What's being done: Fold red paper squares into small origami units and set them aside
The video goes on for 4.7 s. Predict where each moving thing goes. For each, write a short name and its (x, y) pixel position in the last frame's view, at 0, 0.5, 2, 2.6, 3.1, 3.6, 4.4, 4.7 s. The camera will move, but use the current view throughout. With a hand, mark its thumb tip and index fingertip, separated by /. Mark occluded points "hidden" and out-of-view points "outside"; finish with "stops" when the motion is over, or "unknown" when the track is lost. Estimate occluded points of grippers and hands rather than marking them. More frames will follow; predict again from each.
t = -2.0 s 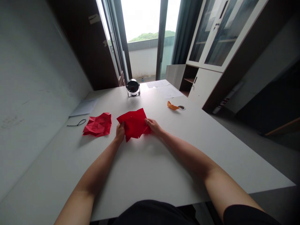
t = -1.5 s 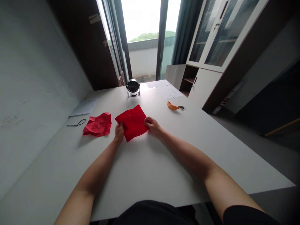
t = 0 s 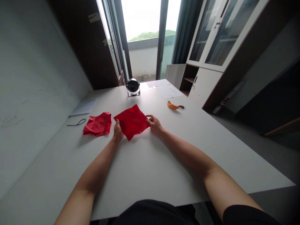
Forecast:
red creased paper square: (132, 122) (134, 125) stops
left hand: (118, 119)/(124, 119) (128, 122)/(129, 123) (130, 123)/(130, 126) stops
right hand: (147, 120)/(145, 117) (146, 122)/(144, 119) (145, 125)/(143, 126) stops

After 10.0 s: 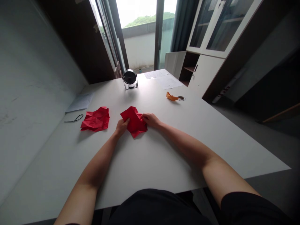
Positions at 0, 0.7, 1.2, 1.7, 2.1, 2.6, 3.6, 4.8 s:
red creased paper square: (134, 122) (130, 116) (128, 121) (132, 126) (135, 120) (138, 114) (99, 117) (96, 119)
left hand: (131, 119)/(131, 121) (120, 114)/(122, 115) (120, 114)/(122, 118) (123, 114)/(127, 118) (123, 114)/(124, 117) (129, 117)/(128, 116) (85, 118)/(83, 122) (130, 123)/(129, 117)
right hand: (144, 119)/(141, 120) (146, 117)/(142, 117) (144, 114)/(142, 112) (141, 114)/(141, 114) (145, 114)/(144, 113) (150, 109)/(149, 108) (150, 111)/(148, 110) (141, 121)/(139, 113)

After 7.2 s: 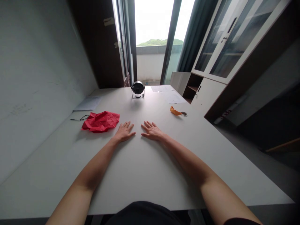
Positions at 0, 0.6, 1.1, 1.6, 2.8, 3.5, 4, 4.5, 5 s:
red creased paper square: (102, 121) (102, 121) (121, 121) (138, 126) (137, 129) (140, 127) stops
left hand: (135, 133)/(134, 124) (122, 124)/(122, 118) (131, 126)/(136, 121) (132, 129)/(135, 128) (135, 130)/(134, 125) (137, 133)/(137, 125) (138, 133)/(137, 125) (133, 129)/(131, 123) (131, 128)/(130, 124)
right hand: (142, 135)/(142, 125) (143, 133)/(142, 126) (146, 128)/(145, 124) (149, 123)/(147, 123) (142, 133)/(140, 126) (143, 131)/(142, 124) (143, 131)/(141, 125) (148, 127)/(149, 123) (146, 129)/(147, 122)

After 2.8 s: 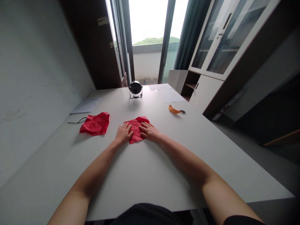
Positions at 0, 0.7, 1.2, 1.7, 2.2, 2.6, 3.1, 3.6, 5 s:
left hand: (134, 131)/(133, 125) (137, 134)/(136, 126) (137, 134)/(136, 126) (132, 130)/(130, 124) (130, 129)/(129, 126) (128, 129)/(129, 126) (128, 128)/(130, 124) (127, 127)/(129, 127) (135, 133)/(134, 126)
right hand: (141, 134)/(139, 127) (142, 132)/(141, 124) (142, 132)/(140, 125) (147, 127)/(148, 123) (145, 129)/(146, 122) (145, 129)/(146, 124) (145, 128)/(145, 124) (146, 126)/(146, 127) (141, 133)/(140, 126)

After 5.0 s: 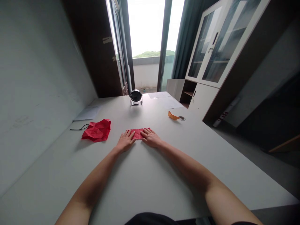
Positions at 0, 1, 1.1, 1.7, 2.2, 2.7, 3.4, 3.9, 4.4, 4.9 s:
left hand: (136, 139)/(135, 133) (136, 141)/(137, 135) (136, 140)/(137, 135) (134, 139)/(137, 135) (134, 141)/(138, 136) (135, 141)/(138, 136) (136, 141)/(139, 140) (136, 141)/(137, 142) (136, 142)/(137, 144) (135, 142)/(138, 139)
right hand: (141, 139)/(140, 133) (143, 138)/(140, 135) (143, 139)/(140, 135) (148, 132)/(148, 128) (145, 135)/(140, 130) (144, 137)/(143, 138) (143, 140)/(138, 137) stops

